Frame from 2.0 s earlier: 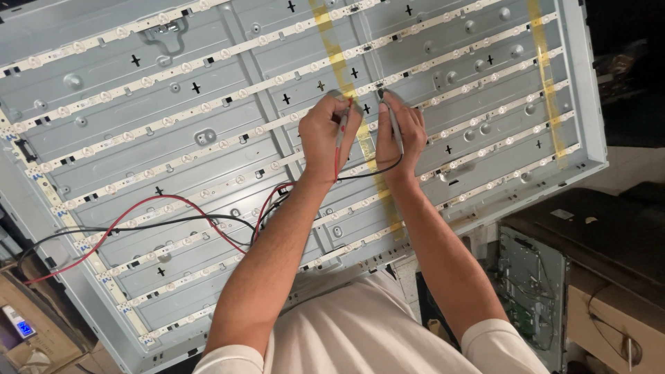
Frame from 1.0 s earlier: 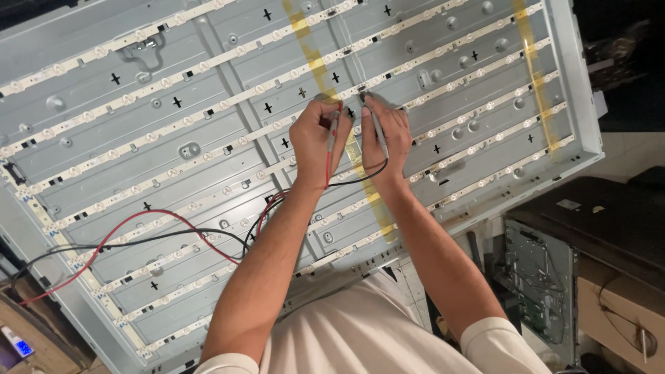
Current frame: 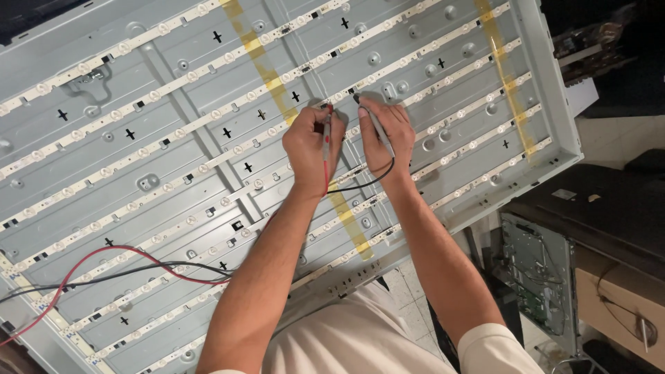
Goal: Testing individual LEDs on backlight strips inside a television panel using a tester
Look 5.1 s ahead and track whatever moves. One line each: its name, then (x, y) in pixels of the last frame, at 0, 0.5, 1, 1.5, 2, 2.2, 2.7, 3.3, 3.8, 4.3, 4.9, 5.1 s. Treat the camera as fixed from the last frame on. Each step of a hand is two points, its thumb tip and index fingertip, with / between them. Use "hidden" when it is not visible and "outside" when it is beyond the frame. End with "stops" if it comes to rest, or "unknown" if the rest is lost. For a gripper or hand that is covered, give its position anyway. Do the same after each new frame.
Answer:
grey test probe with red lead: (327, 131) (328, 132) (328, 131) (328, 132) (328, 132) (329, 132) (333, 134) (339, 139) (323, 131) stops
grey test probe with black lead: (376, 125) (376, 126) (373, 125) (372, 126) (371, 125) (371, 124) hidden hidden (403, 111) (404, 110) (407, 109) (423, 100)
left hand: (334, 113)/(332, 115) (335, 114)/(333, 117) (335, 114)/(333, 119) (335, 114)/(334, 118) (335, 114)/(334, 119) (335, 114)/(333, 118) (336, 124)/(336, 123) (344, 126)/(339, 130) (333, 120)/(327, 122) stops
right hand: (363, 108)/(361, 98) (364, 107)/(361, 96) (361, 107)/(358, 95) (357, 107)/(355, 96) (356, 107)/(354, 97) (357, 107)/(354, 96) (355, 113)/(352, 105) (369, 115)/(368, 106) (388, 93)/(388, 81) (393, 92)/(393, 82) (395, 91)/(394, 81) (412, 84)/(415, 71)

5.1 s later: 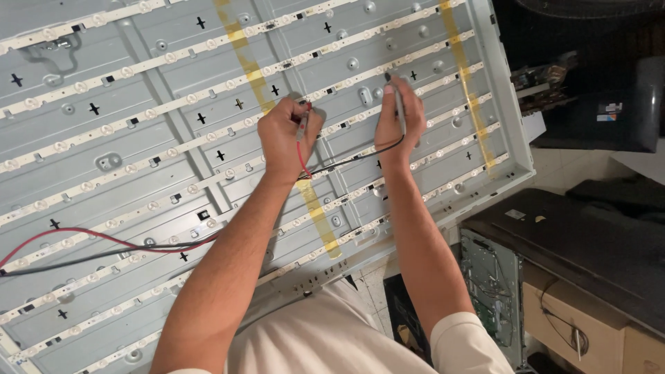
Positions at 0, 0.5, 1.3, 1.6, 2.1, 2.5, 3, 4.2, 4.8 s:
grey test probe with black lead: (399, 103) (407, 95) (406, 95) (418, 94) (428, 86) (426, 85) (442, 80) (446, 70) (456, 67)
right hand: (390, 86)/(393, 75) (401, 79)/(405, 69) (400, 79)/(404, 69) (414, 75)/(420, 65) (424, 71)/(425, 61) (423, 69)/(424, 60) (441, 65)/(445, 55) (445, 58)/(450, 48) (463, 61)/(468, 43)

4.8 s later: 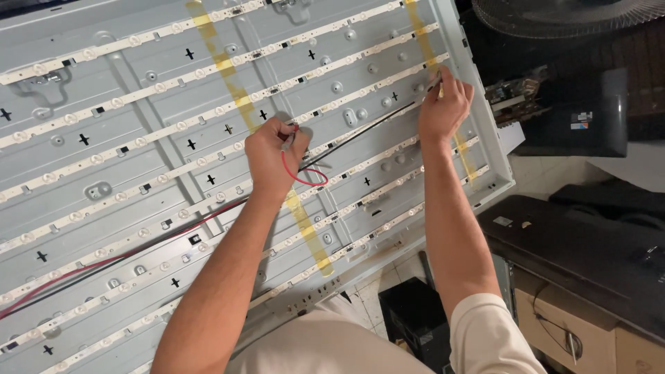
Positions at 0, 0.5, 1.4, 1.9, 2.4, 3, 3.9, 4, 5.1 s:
grey test probe with red lead: (288, 139) (294, 137) (291, 136) (291, 135) (290, 136) (291, 137) (269, 145) (271, 143) (275, 145)
grey test probe with black lead: (434, 87) (458, 81) stops
right hand: (440, 82)/(443, 66) (456, 68)/(457, 59) (451, 68)/(455, 59) (451, 68)/(455, 59) (452, 67)/(455, 58) (454, 68)/(455, 60) (462, 72)/(461, 62) stops

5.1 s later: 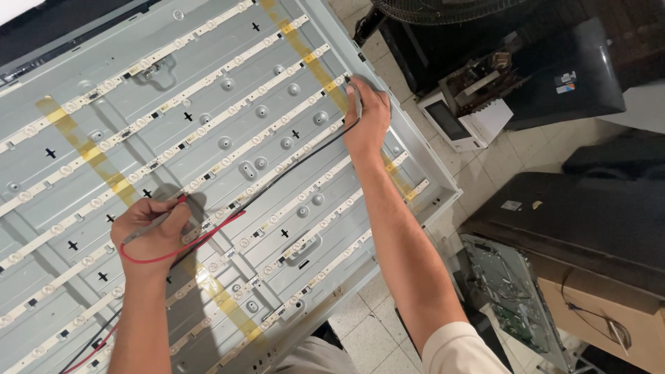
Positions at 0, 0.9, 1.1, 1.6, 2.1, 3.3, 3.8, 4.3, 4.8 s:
grey test probe with red lead: (154, 221) (153, 223) (153, 222) (156, 221) (156, 222) (172, 207) (179, 186) (193, 194) (94, 320)
left hand: (179, 208)/(174, 212) (179, 209)/(176, 210) (178, 210)/(176, 210) (180, 210)/(177, 212) (179, 210)/(176, 211) (192, 199)/(188, 204) (198, 187)/(192, 191) (204, 190)/(199, 189) (91, 314)/(83, 334)

